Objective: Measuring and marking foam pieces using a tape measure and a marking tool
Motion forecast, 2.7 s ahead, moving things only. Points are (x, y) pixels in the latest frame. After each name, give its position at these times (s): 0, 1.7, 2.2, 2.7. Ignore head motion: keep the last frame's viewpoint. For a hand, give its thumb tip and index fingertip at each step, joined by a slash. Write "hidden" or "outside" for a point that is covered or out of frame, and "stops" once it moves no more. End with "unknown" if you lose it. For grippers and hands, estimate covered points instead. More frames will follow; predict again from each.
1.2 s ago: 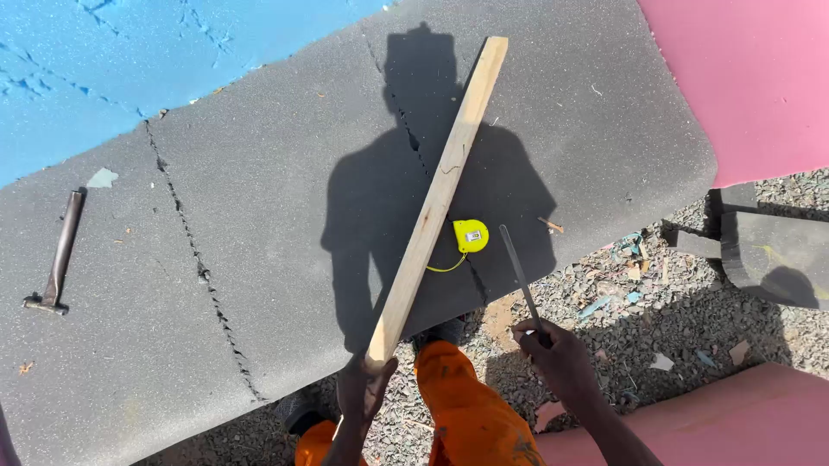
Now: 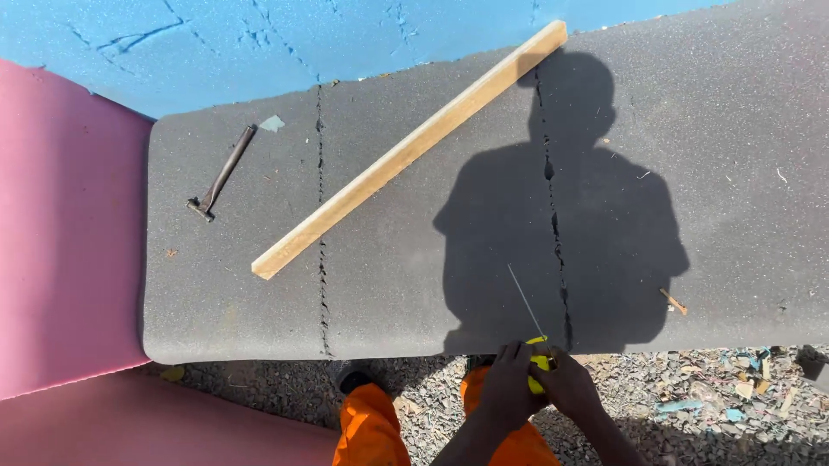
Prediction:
yellow tape measure: (538, 370) (344, 381) (371, 376) (394, 352)
thin metal blade with wrapped handle: (527, 308) outside outside outside
right hand: (528, 365)/(537, 354) outside outside outside

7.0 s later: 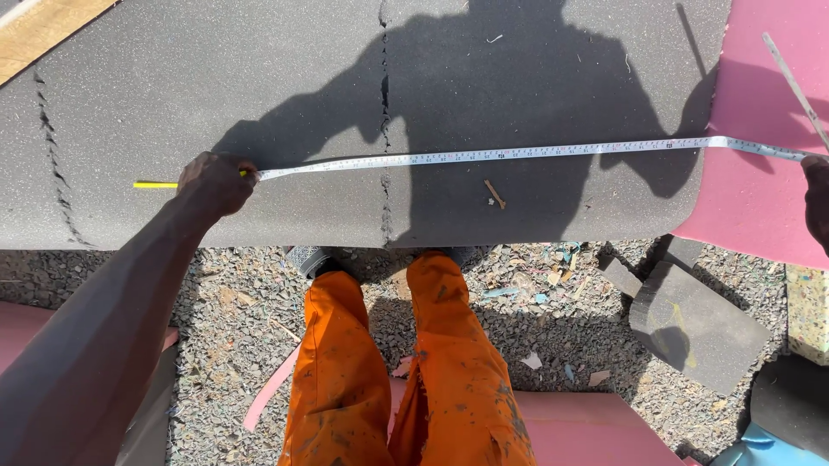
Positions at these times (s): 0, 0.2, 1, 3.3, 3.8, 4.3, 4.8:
yellow tape measure: (242, 172) (240, 175) (253, 171) (55, 161) (42, 165) (44, 166) (18, 174)
thin metal blade with wrapped handle: hidden (794, 98) (396, 125) (434, 141) (432, 144) stops
left hand: (256, 176)/(260, 172) (259, 172)/(263, 174) (267, 170)/(277, 172) unknown

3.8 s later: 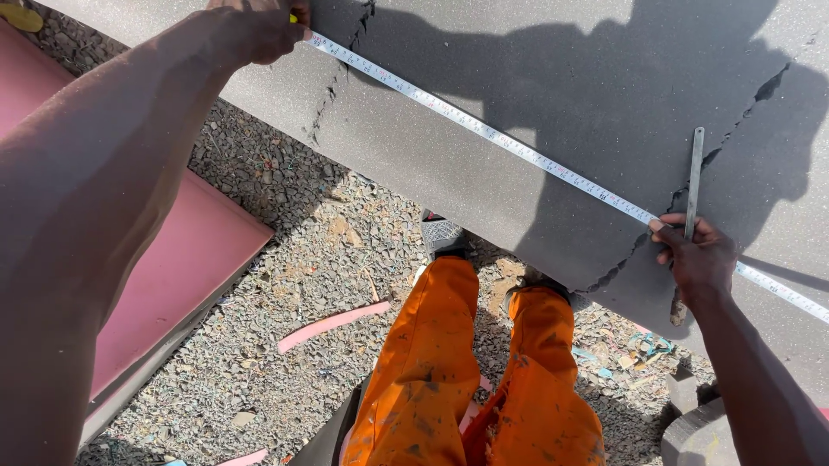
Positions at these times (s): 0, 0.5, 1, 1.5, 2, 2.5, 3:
yellow tape measure: (294, 21) (297, 23) (297, 28) (292, 21) (299, 19) (310, 38) (308, 44)
left hand: (307, 36)/(307, 38) (314, 33)/(309, 42) (303, 25)/(300, 42) (306, 30)/(285, 19) (316, 38)/(304, 37) (321, 44)/(311, 40) (322, 50)/(313, 45)

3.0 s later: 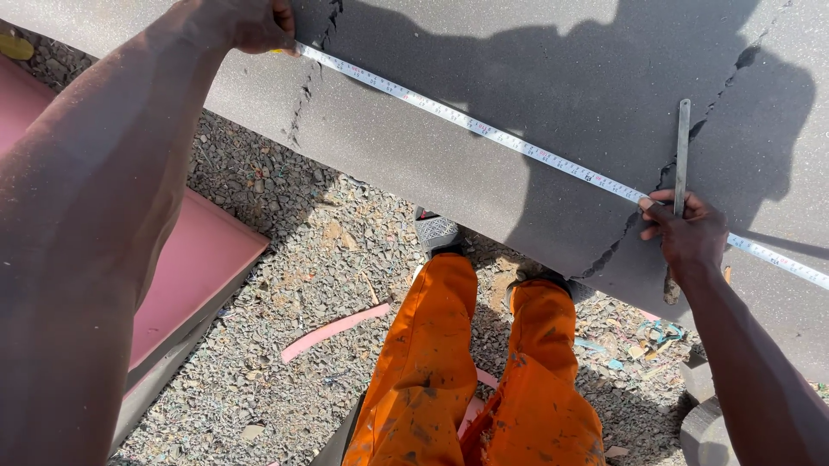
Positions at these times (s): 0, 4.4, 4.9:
yellow tape measure: (281, 47) (264, 52) (247, 54)
thin metal blade with wrapped handle: (679, 198) (710, 201) (755, 303)
right hand: (642, 198)/(649, 195) (696, 205)/(696, 211) (805, 302)/(793, 302)

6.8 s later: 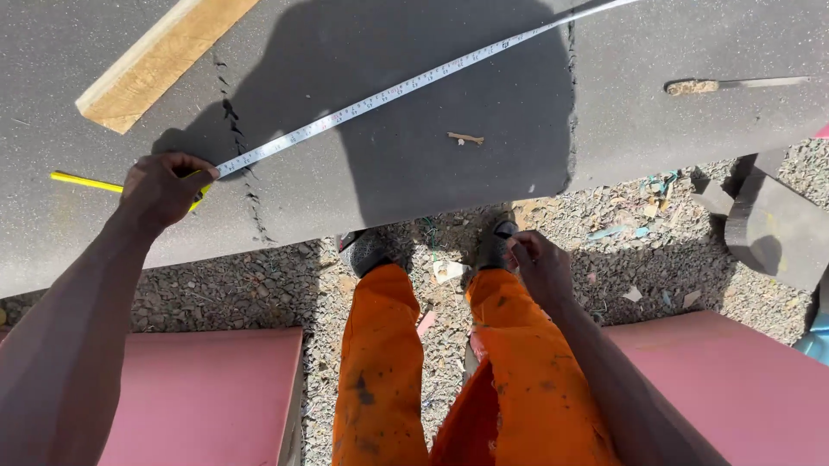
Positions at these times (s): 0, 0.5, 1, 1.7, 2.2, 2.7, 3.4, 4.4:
yellow tape measure: (194, 190) (166, 185) (152, 178) (203, 237) hidden hidden (334, 345) (293, 264)
left hand: (217, 174)/(215, 177) (216, 142)/(209, 148) (184, 153)/(178, 151) (228, 206)/(223, 215) unknown
right hand: (512, 245)/(507, 249) (503, 326)/(496, 326) (450, 348)/(448, 354) (409, 413)/(404, 415) outside outside outside (501, 320)/(494, 332)

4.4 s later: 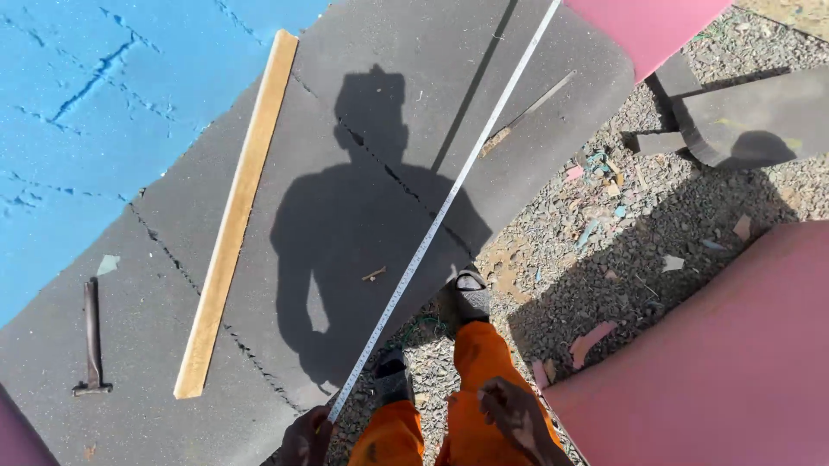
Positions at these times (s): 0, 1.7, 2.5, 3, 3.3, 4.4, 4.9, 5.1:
yellow tape measure: (321, 430) (368, 358) (381, 329) (378, 329) stops
thin metal blade with wrapped handle: (527, 114) (486, 143) (428, 158) (450, 149) (461, 160) (454, 136) (461, 180) (460, 160)
left hand: (327, 416)/(333, 414) (360, 344)/(369, 342) (374, 307)/(377, 305) (364, 306)/(374, 301) stops
right hand: (477, 391)/(480, 403) (488, 143)/(488, 151) (439, 162)/(441, 162) (419, 151)/(416, 155) (437, 160)/(434, 161) (419, 148)/(412, 147) (433, 179)/(429, 175) (430, 157)/(426, 154)

